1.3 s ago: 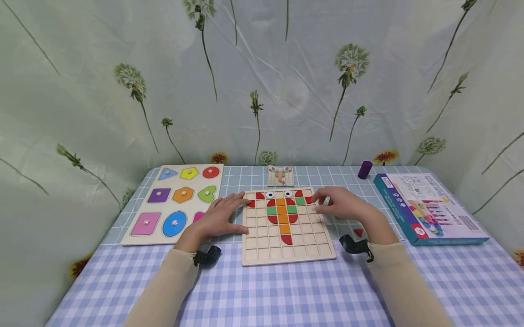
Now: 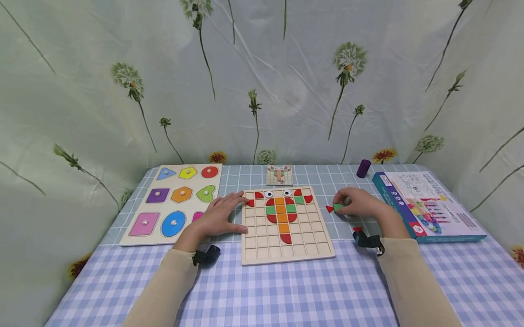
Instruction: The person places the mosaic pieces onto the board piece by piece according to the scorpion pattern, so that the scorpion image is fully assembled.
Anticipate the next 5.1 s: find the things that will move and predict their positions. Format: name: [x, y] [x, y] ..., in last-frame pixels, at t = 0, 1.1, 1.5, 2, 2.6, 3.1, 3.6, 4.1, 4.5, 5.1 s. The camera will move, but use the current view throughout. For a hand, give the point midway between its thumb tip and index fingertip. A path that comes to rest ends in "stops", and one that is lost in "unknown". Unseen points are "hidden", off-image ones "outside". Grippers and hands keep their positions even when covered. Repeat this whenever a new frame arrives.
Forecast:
green square mosaic tile: [337, 208] [325, 205] [312, 202] [289, 196] [268, 200] [262, 202] stops
right hand: [334, 210] [321, 206] [307, 205] [285, 199] [262, 202] [257, 202] [256, 202] [265, 203] [282, 208] [303, 204]

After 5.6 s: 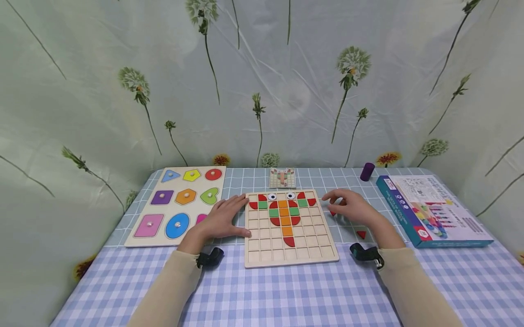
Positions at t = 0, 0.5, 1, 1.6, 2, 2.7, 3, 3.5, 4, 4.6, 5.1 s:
red triangle mosaic tile: [333, 213] [332, 211] [331, 210] [314, 216] [303, 231] [301, 241] stops
right hand: [324, 205] [328, 212] [327, 213] [312, 218] [302, 232] [296, 242] [295, 243] [300, 236] [322, 226] [351, 230] [357, 232]

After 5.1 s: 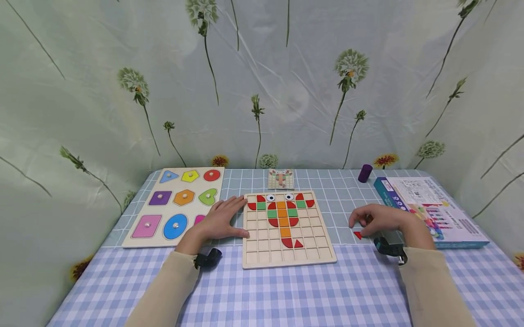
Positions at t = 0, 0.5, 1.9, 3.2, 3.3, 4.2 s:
red triangle mosaic tile: [358, 234] [346, 230] [316, 234] [302, 253] stops
right hand: [354, 233] [343, 230] [313, 237] [301, 251] stops

